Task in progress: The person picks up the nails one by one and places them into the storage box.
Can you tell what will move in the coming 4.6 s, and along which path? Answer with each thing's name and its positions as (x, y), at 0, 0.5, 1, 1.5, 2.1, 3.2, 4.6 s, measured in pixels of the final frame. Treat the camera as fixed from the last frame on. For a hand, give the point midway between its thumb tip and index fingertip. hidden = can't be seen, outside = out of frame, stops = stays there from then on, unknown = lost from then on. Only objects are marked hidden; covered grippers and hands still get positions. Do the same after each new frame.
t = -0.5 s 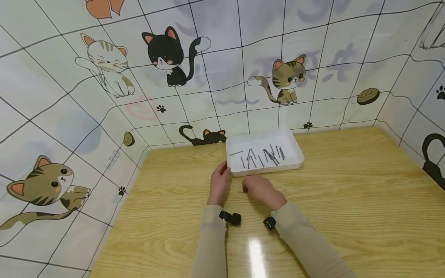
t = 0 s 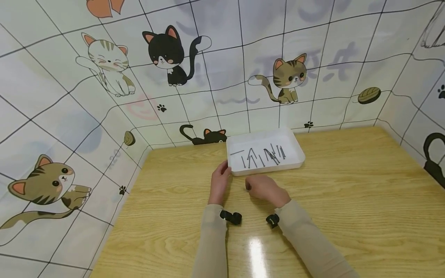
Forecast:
thin metal nail: (248, 186) (248, 181) (250, 179) (252, 178) (254, 177) (268, 146) (266, 155)
right hand: (252, 191) (252, 185) (253, 184) (255, 182) (257, 181) (269, 146) (268, 157)

